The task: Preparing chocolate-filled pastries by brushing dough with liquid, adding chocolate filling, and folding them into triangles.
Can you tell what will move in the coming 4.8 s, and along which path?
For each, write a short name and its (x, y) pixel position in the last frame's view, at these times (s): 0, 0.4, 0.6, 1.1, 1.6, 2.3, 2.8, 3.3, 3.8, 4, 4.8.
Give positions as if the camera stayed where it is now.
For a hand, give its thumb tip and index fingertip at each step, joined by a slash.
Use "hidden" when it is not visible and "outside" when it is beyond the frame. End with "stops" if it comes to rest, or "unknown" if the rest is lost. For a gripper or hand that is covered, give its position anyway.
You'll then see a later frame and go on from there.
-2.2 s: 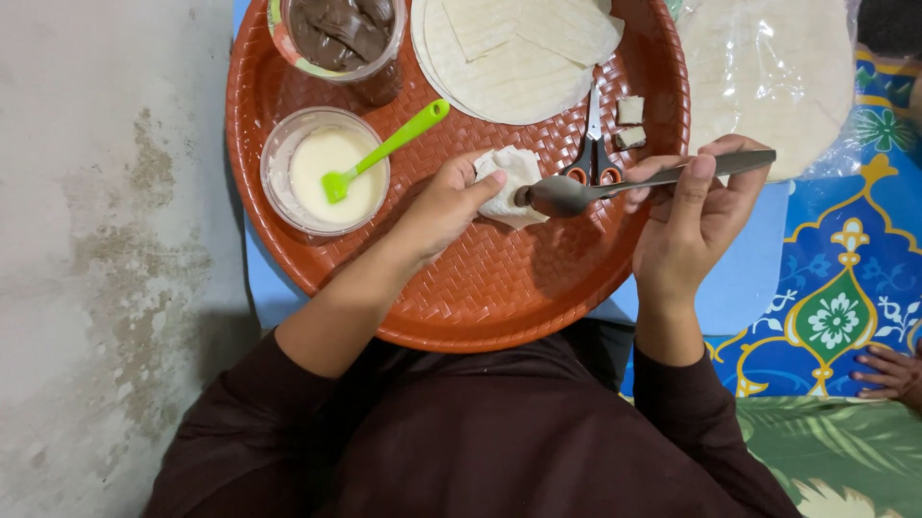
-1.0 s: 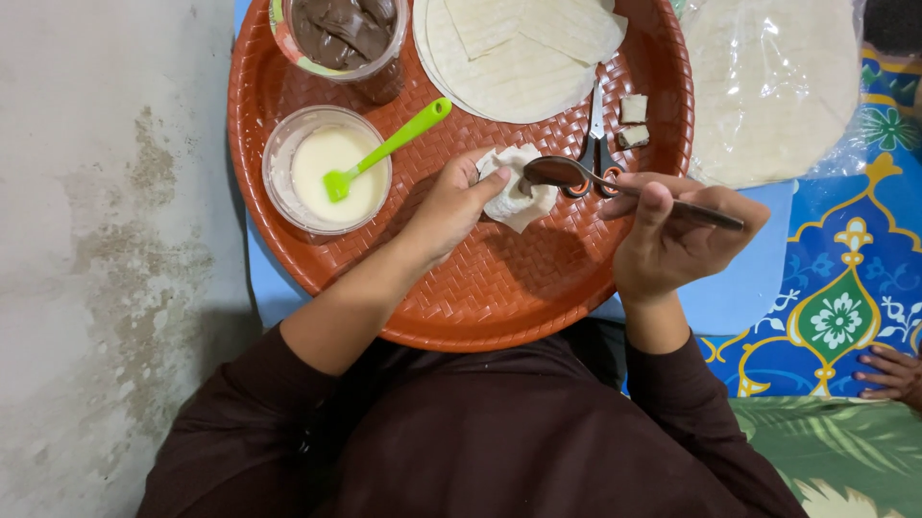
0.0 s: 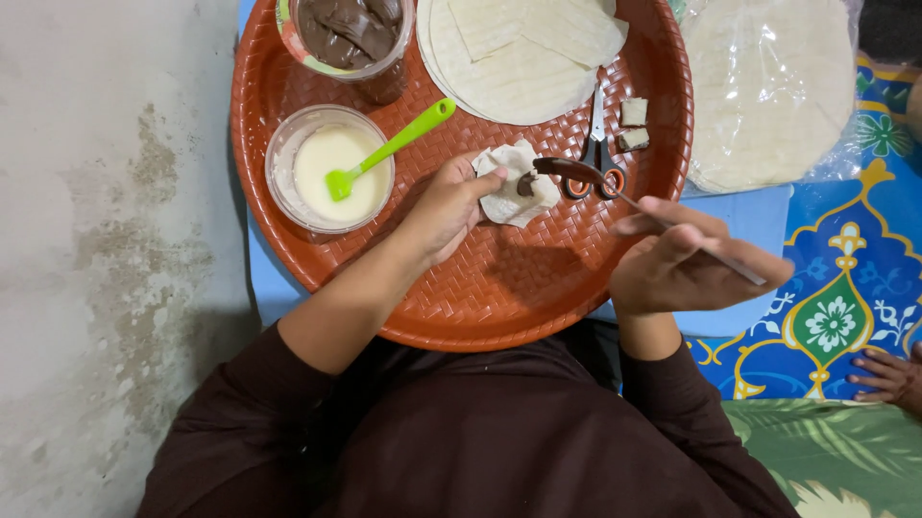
metal spoon: (634, 206) (630, 99) outside outside outside outside (433, 11) (429, 18) stops
small pastry wrapper with chocolate filling: (516, 184) (524, 196) (527, 226) (519, 222) (509, 204) (513, 206) (508, 207) (504, 201) (500, 197) stops
left hand: (499, 174)/(508, 159) (510, 185)/(516, 161) (521, 208)/(536, 193) (506, 204)/(514, 177) (490, 192)/(498, 164) (492, 189)/(501, 164) (487, 187)/(499, 160) (478, 176)/(495, 139) (484, 168)/(492, 135) (484, 166)/(495, 131) (492, 160)/(491, 147)
right hand: (691, 246)/(724, 246) (739, 93)/(732, 97) outside outside (508, 27)/outside outside (525, 29)/outside (515, 78)/(537, 4) (542, 193)/(551, 172) (531, 212)/(544, 190) (542, 207)/(543, 181)

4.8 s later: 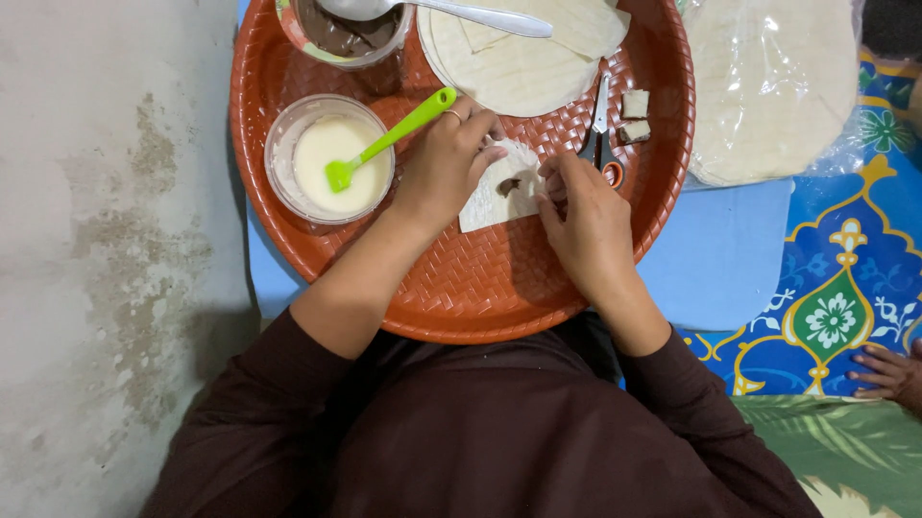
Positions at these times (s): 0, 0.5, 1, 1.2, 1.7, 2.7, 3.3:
left hand: (495, 153)/(494, 139) (488, 206)/(490, 161) (486, 220)/(485, 177) (483, 217)/(486, 171) (469, 214)/(485, 172) (481, 227)/(485, 192) (471, 233)/(456, 230)

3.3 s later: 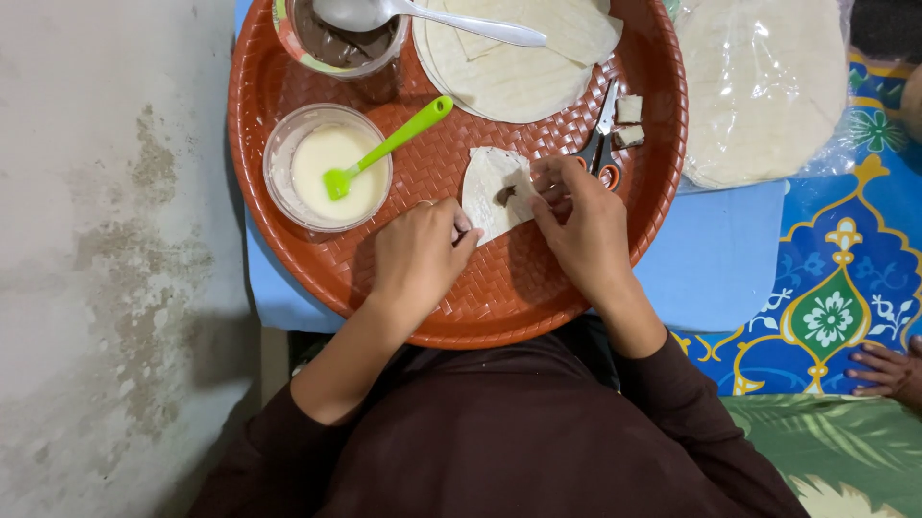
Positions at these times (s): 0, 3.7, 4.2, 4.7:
metal spoon: (426, 16) hidden (372, 4) (390, 13)
left hand: (470, 238)/(455, 234) (468, 215)/(497, 179) stops

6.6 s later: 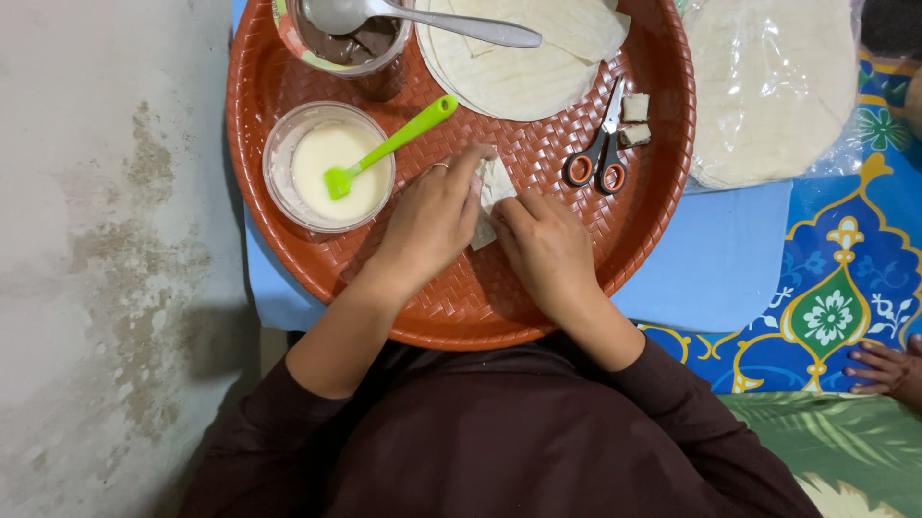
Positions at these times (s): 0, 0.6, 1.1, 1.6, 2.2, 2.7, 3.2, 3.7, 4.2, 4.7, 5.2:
small pastry wrapper with chocolate filling: (493, 196) (493, 197) (491, 196) (491, 196) (493, 191) (491, 185) (497, 193) (515, 202) stops
left hand: (468, 196)/(491, 156) (482, 202)/(500, 182) (479, 198)/(500, 175) (481, 202)/(494, 189) (478, 198)/(486, 195) (462, 198)/(486, 197) (465, 219)/(491, 199) (500, 225)/(494, 211) (499, 202)/(495, 193) (494, 198)/(503, 170) (495, 194)/(510, 173)
right hand: (497, 220)/(505, 220) (518, 217)/(510, 208) (517, 212)/(504, 199) (515, 215)/(504, 205) (497, 241)/(495, 231) (482, 246)/(485, 227) (514, 225)/(516, 224) (542, 222)/(546, 215) (531, 208)/(536, 186) (534, 205)/(538, 187) (542, 197)/(538, 185)

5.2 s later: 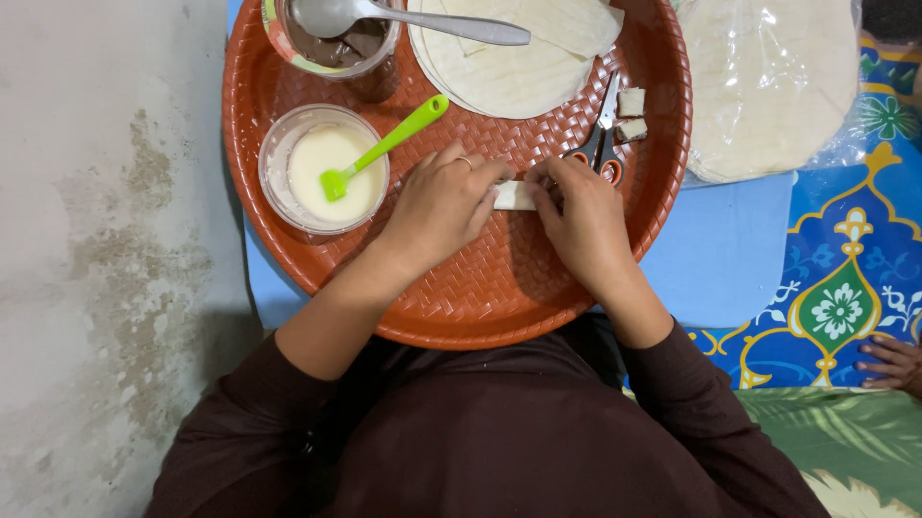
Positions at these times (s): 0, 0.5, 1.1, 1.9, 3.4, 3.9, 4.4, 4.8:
small pastry wrapper with chocolate filling: (513, 196) (516, 196) (511, 196) (504, 199) (501, 170) (501, 167) stops
left hand: (490, 193)/(504, 172) (492, 193)/(501, 177) (491, 194)/(500, 172) (486, 230)/(499, 217) (469, 208)/(493, 189) (480, 207)/(491, 197) (494, 203)/(491, 195) (493, 196)/(490, 194)
right hand: (537, 196)/(533, 183) (536, 189)/(532, 181) (533, 195)/(535, 186) (531, 241)/(527, 232) (531, 203)/(522, 204) (525, 205)/(525, 202) (522, 192)/(525, 191) (520, 192)/(530, 188)

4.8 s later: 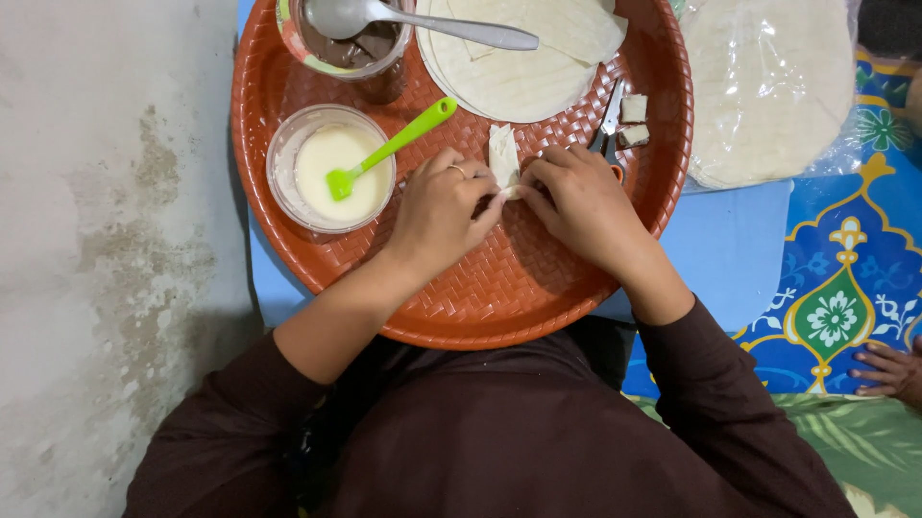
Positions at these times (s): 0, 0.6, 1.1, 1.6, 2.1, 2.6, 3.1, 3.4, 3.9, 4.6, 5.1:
left hand: (498, 198)/(495, 196) (497, 192)/(484, 188) (500, 196)/(498, 173) (495, 220)/(495, 179) (491, 215)/(496, 181) (495, 203)/(494, 171) (496, 206)/(506, 177) (502, 203)/(508, 180) (500, 206)/(503, 192) (498, 212)/(506, 193) (502, 205)/(497, 199)
right hand: (525, 194)/(535, 191) (527, 191)/(541, 194) (529, 195)/(539, 189) (520, 181)/(526, 174) (517, 188)/(524, 175) (524, 191)/(528, 173) (529, 223)/(528, 205) (524, 212)/(529, 212) (525, 208)/(529, 210) (528, 206)/(532, 201) (530, 221)/(531, 204)

